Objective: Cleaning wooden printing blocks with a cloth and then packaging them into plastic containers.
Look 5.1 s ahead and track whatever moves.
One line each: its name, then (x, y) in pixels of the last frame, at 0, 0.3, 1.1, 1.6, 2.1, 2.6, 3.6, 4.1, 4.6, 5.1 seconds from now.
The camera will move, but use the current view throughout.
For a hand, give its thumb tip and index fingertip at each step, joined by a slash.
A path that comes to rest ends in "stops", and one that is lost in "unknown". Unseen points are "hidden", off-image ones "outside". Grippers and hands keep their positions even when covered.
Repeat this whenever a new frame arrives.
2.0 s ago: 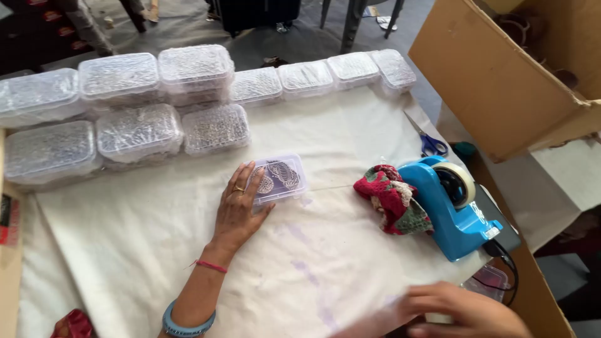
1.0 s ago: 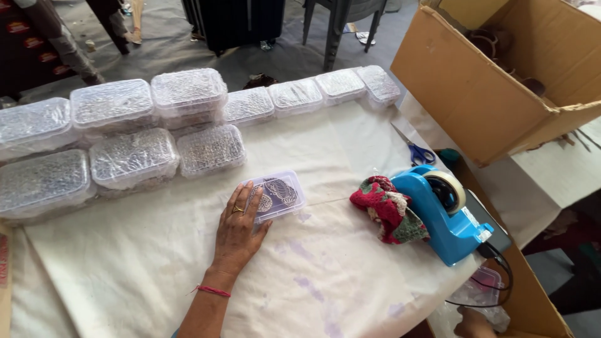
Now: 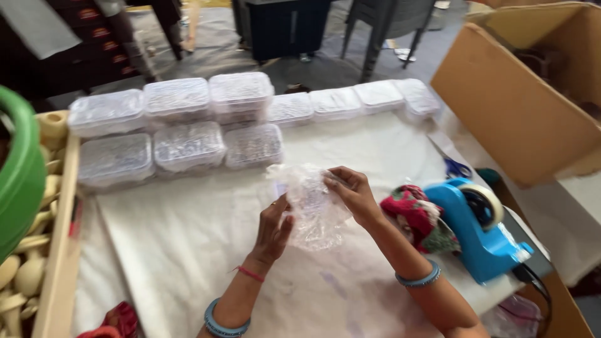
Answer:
bubble wrap sheet: (308, 205) (305, 204) (296, 198) (307, 207) (308, 207) (290, 197) (289, 195) (275, 212) (312, 203) (336, 202)
left hand: (293, 213)/(293, 188) (306, 212)/(283, 175) (268, 189)/(274, 181) (287, 198)/(292, 195) (282, 197)/(295, 198) (249, 183)/(267, 185) (246, 179)/(247, 177) (263, 186)/(242, 171) (302, 203)/(301, 189) (308, 213)/(317, 191)
right hand: (327, 180)/(323, 176) (328, 184)/(326, 180) (317, 198)/(320, 188) (319, 193)/(325, 172) (320, 183)/(319, 172) (354, 163)/(351, 161) (347, 191)/(319, 175) (323, 220)/(296, 225) (336, 200)/(336, 193) (371, 186)/(367, 180)

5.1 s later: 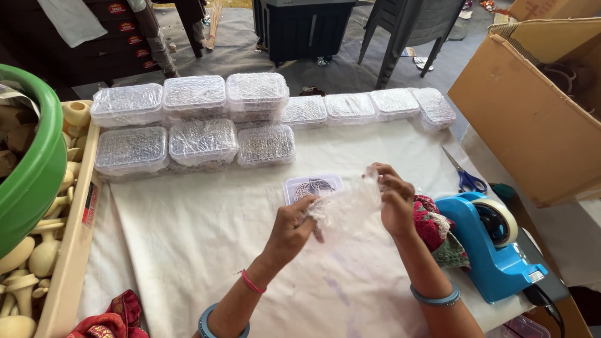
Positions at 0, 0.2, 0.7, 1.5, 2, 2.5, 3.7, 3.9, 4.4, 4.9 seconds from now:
bubble wrap sheet: (346, 209) (356, 222) (335, 226) (317, 220) (317, 213) (317, 194) (313, 199) stops
left hand: (316, 218)/(327, 196) (308, 212)/(323, 206) (283, 198)/(286, 173) (273, 185)/(275, 192) (265, 185)/(268, 189) (254, 189)/(252, 179) (277, 179)/(265, 173) (274, 175)/(270, 174) (262, 189)/(267, 178) (315, 213)/(300, 170)
right hand: (381, 195)/(377, 189) (392, 174)/(390, 174) (355, 179)/(355, 184) (348, 185)/(351, 187) (347, 172)/(349, 173) (320, 160)/(329, 156) (316, 206)/(321, 172) (316, 210)/(321, 174) (315, 209)/(318, 174) (319, 220)/(318, 174)

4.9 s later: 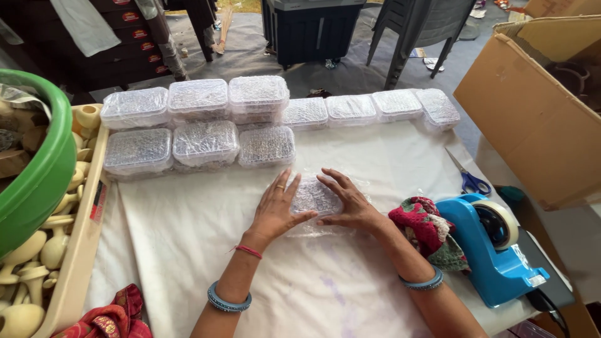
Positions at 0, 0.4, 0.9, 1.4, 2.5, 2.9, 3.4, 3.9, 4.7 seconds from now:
bubble wrap sheet: (316, 204) (319, 203) (317, 201) (320, 214) (315, 204) (319, 203) (321, 201) (320, 202) (328, 217)
left hand: (316, 216)/(301, 174) (315, 230)/(293, 177) (309, 234)/(291, 177) (270, 177)/(283, 205) (303, 201)/(294, 199) (319, 208)/(304, 188) (325, 223)/(308, 199) (326, 224)/(310, 200) (326, 217)/(323, 214)
right hand: (320, 222)/(318, 177) (337, 214)/(331, 172) (336, 224)/(337, 172) (360, 171)/(359, 184) (330, 205)/(331, 201) (335, 192)/(338, 190) (322, 176)/(319, 163) (320, 171)/(322, 169) (328, 190)/(331, 188)

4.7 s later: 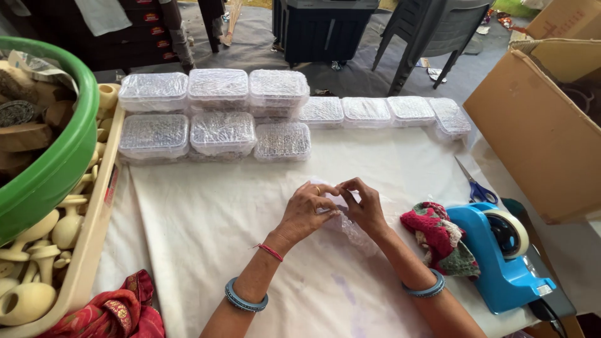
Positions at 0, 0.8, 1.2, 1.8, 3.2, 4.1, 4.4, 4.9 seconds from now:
left hand: (338, 215)/(335, 212) (338, 209)/(328, 173) (338, 213)/(335, 186) (334, 216)/(334, 202) (329, 208)/(329, 204) (354, 211)/(341, 187) (353, 215)/(348, 196) (354, 212)/(347, 196)
right hand: (341, 189)/(344, 187) (339, 198)/(340, 194) (339, 207)/(334, 204) (350, 230)/(356, 210) (375, 189)/(378, 191) (347, 221)/(346, 218) (370, 203)/(373, 188) (363, 209)/(359, 206)

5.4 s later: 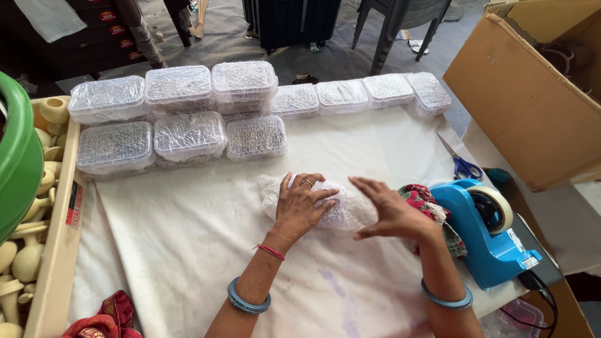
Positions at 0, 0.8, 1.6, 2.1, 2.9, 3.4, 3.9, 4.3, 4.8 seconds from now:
bubble wrap sheet: (325, 205) (319, 203) (323, 205) (315, 203) (310, 201) (313, 202) (311, 204) (310, 201) (304, 200)
left hand: (336, 204)/(336, 194) (335, 202)/(338, 193) (345, 212)/(334, 195) (343, 211)/(333, 194) (328, 203)/(327, 200) (319, 198)/(318, 194) (325, 213)/(323, 200) (324, 210)/(320, 198) (331, 217)/(326, 201)
right hand: (353, 234)/(350, 174) (346, 213)/(344, 203) (365, 229)/(360, 187) (357, 200)/(356, 197) (349, 192)/(349, 183) (329, 204)/(331, 194) (332, 203)/(331, 196) (336, 197)/(339, 195) (340, 194)/(341, 189)

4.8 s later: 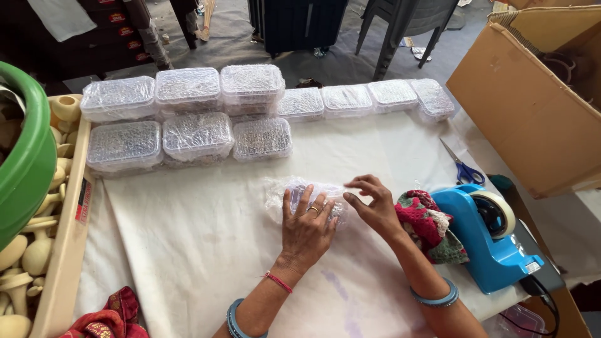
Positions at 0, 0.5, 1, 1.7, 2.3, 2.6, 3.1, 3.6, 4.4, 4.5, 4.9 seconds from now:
clear plastic container with printing blocks: (314, 204) (312, 199) (309, 198) (303, 199) (305, 201) (304, 201) (302, 201) (302, 200) (309, 191) stops
strip of clear tape: hidden hidden hidden hidden (518, 233) (512, 243) (523, 252) (523, 276) (390, 210) (377, 203) (326, 175)
left hand: (335, 217)/(330, 202) (338, 225)/(330, 196) (332, 219)/(326, 190) (321, 207)/(321, 191) (323, 225)/(320, 194) (319, 224)/(320, 194) (316, 221)/(318, 194) (317, 220)/(318, 194) (328, 212)/(326, 186) stops
right hand: (344, 195)/(344, 191) (338, 193)/(340, 177) (332, 200)/(328, 183) (494, 224)/(492, 212) (519, 254)/(517, 252) (521, 251)/(521, 254) (540, 267)/(539, 268) (537, 287)/(532, 286) (416, 237)/(415, 235) (390, 216)/(392, 216) (329, 170)/(334, 171)

